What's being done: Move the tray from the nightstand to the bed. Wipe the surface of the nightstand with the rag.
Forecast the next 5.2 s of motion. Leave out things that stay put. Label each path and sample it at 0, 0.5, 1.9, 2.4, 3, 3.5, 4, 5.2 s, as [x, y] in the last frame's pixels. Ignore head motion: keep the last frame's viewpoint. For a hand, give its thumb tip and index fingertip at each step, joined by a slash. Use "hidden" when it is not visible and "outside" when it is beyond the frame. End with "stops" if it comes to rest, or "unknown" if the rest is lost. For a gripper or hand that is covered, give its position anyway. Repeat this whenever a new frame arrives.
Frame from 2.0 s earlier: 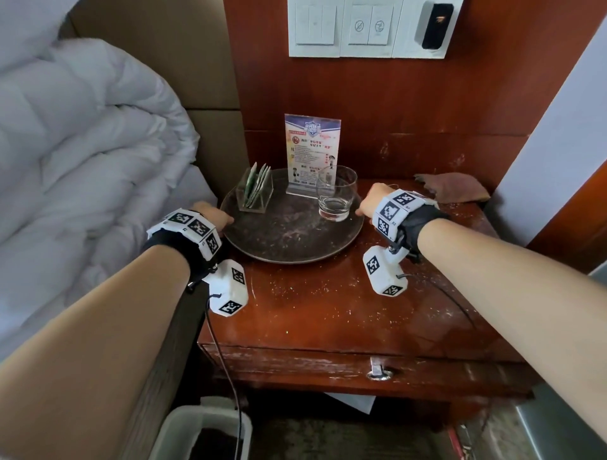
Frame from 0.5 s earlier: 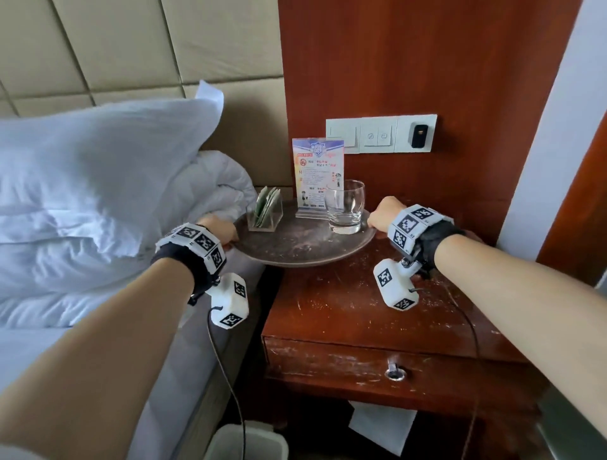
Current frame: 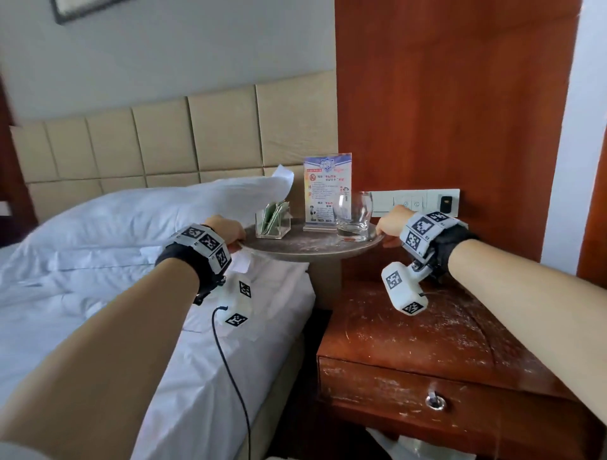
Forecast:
round dark serving tray: [311, 243] [70, 299] [50, 412] [37, 415] [37, 415] [37, 415] hidden hidden
left hand: [237, 232]/[241, 236] [52, 279]/[42, 273] outside [12, 396]/outside [218, 296]/[217, 303] [352, 296]/[350, 299] [401, 283]/[395, 283] [430, 298]/[428, 290]
right hand: [377, 226]/[379, 222] [245, 243]/[247, 247] [190, 351]/[187, 346] [186, 342]/[192, 343] [283, 320]/[290, 326] [429, 308]/[436, 318] [469, 285]/[477, 280] [477, 304]/[471, 292]

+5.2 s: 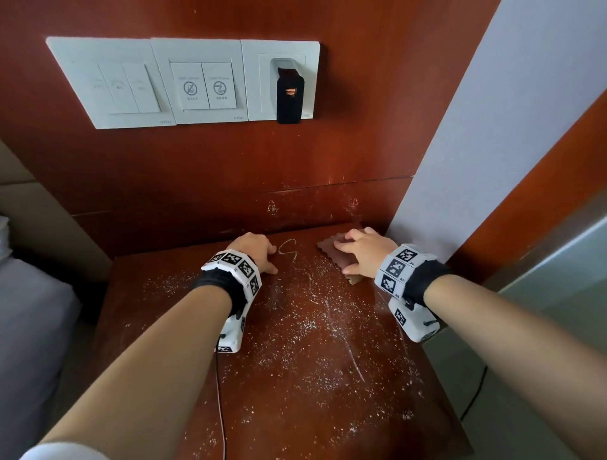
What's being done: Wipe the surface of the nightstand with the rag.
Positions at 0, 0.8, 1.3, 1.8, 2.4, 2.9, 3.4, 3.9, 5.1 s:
brown rag: [343, 252] [345, 241] [340, 254] [337, 250] [329, 260] [320, 256] [314, 251] [351, 257] [298, 247]
left hand: [277, 270]/[273, 244] [280, 282]/[275, 242] [279, 283]/[275, 244] [279, 285]/[274, 245] [279, 284]/[275, 244] [280, 283]/[275, 243] [280, 283]/[275, 242] [279, 283]/[274, 242] [251, 273]/[231, 245]
right hand: [340, 268]/[331, 240] [341, 260]/[331, 230] [337, 272]/[332, 239] [329, 270]/[328, 235] [324, 285]/[318, 246] [314, 276]/[312, 240] [309, 271]/[304, 237] [345, 277]/[341, 242] [290, 267]/[290, 234]

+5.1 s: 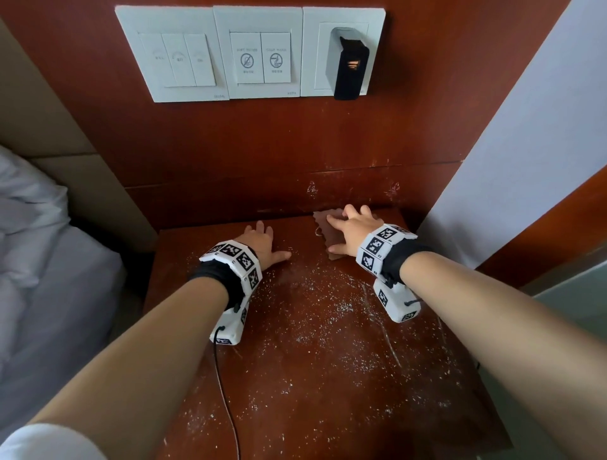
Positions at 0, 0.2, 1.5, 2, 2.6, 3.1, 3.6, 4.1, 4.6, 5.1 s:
brown rag: [335, 230] [333, 237] [314, 241] [313, 234] [396, 251] [404, 256] [405, 249] [412, 267] [413, 277] [410, 275]
left hand: [288, 253]/[268, 225] [291, 260]/[268, 225] [295, 271]/[268, 225] [295, 271]/[266, 225] [328, 244]/[311, 210] [334, 255]/[332, 224] stops
right hand: [326, 249]/[326, 216] [326, 259]/[325, 224] [309, 261]/[304, 224] [310, 255]/[302, 220] [392, 269]/[389, 235] [399, 276]/[399, 240] [398, 271]/[401, 233] [408, 291]/[409, 249] [409, 305]/[409, 259] [408, 305]/[404, 262]

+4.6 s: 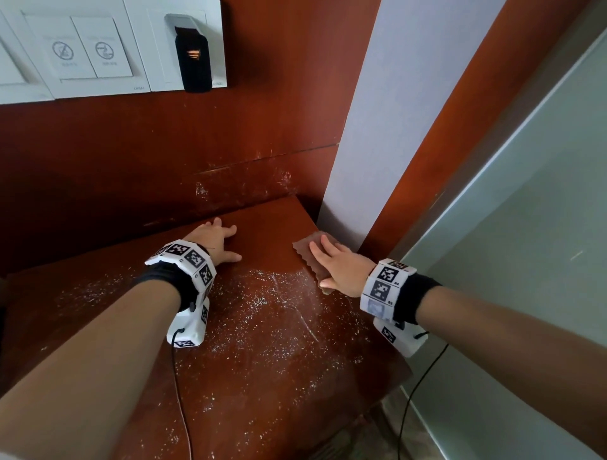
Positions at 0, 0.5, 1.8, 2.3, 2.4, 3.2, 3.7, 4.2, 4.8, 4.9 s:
brown rag: [318, 256] [314, 255] [312, 252] [315, 255] [316, 255] [290, 243] [288, 254] [281, 248] [274, 246] [272, 247]
left hand: [241, 255]/[234, 222] [241, 255]/[235, 222] [241, 254]/[234, 222] [242, 255]/[234, 223] [241, 255]/[234, 223] [241, 255]/[234, 222] [241, 254]/[234, 222] [240, 255]/[234, 222] [240, 249]/[239, 219] [242, 254]/[245, 228]
right hand: [318, 283]/[311, 241] [317, 283]/[307, 245] [313, 275]/[303, 241] [311, 284]/[298, 247] [311, 286]/[298, 248] [280, 273]/[268, 237] [279, 289]/[263, 251] [268, 278]/[256, 243] [261, 275]/[249, 240] [265, 259]/[256, 234]

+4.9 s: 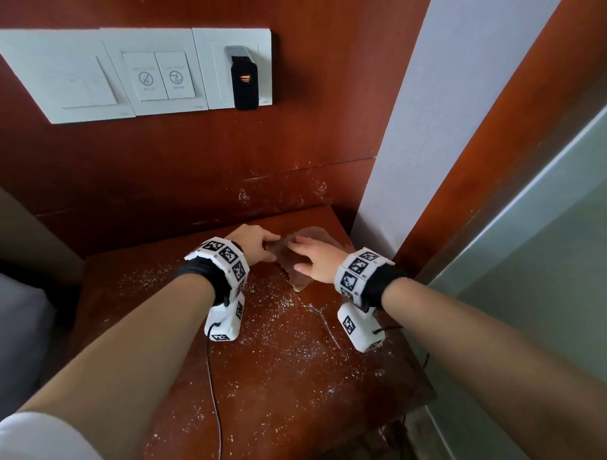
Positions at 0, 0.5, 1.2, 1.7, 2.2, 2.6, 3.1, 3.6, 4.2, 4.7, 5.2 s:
brown rag: [303, 252] [309, 248] [214, 249] [209, 246] [205, 252] [204, 255] [203, 247] [170, 257] [161, 262] [160, 289] [148, 278]
left hand: [275, 257]/[279, 233] [306, 263]/[312, 237] [212, 267]/[214, 238] [207, 262]/[209, 234] [202, 269]/[206, 240] [201, 274]/[205, 244] [201, 267]/[203, 236] [170, 283]/[170, 247] [163, 287]/[163, 252] [168, 314]/[160, 276] [160, 300]/[149, 266]
right hand: [295, 263]/[289, 239] [341, 247]/[339, 227] [263, 258]/[260, 230] [256, 264]/[253, 231] stops

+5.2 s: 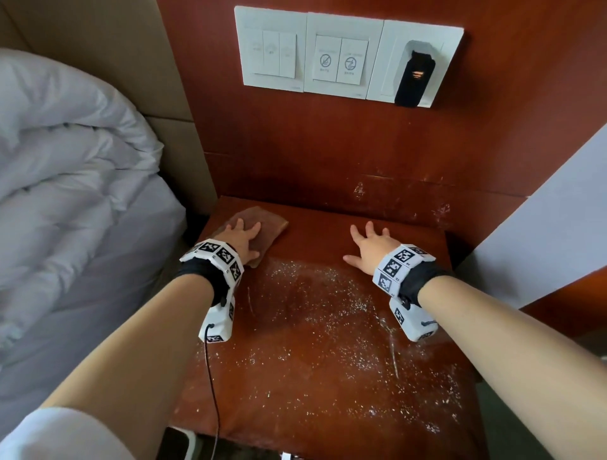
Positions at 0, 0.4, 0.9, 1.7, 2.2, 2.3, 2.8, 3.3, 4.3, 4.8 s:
brown rag: [255, 230] [254, 216] [243, 233] [238, 210] [240, 210] [238, 214] [226, 239] [222, 249] [270, 222] [263, 223]
left hand: [257, 252]/[259, 221] [256, 237]/[256, 208] [246, 255]/[247, 223] [237, 230]/[241, 202] [238, 229]/[242, 202] [236, 235]/[241, 207] [222, 261]/[230, 229] [217, 270]/[226, 235] [261, 247]/[262, 207] [230, 258]/[222, 220]
right hand: [345, 256]/[354, 226] [345, 256]/[353, 226] [340, 248]/[355, 223] [299, 255]/[300, 219] [299, 255]/[301, 219] [299, 254]/[302, 219] [300, 253]/[302, 218] [299, 253]/[301, 219] [298, 256]/[301, 221] [299, 251]/[305, 223]

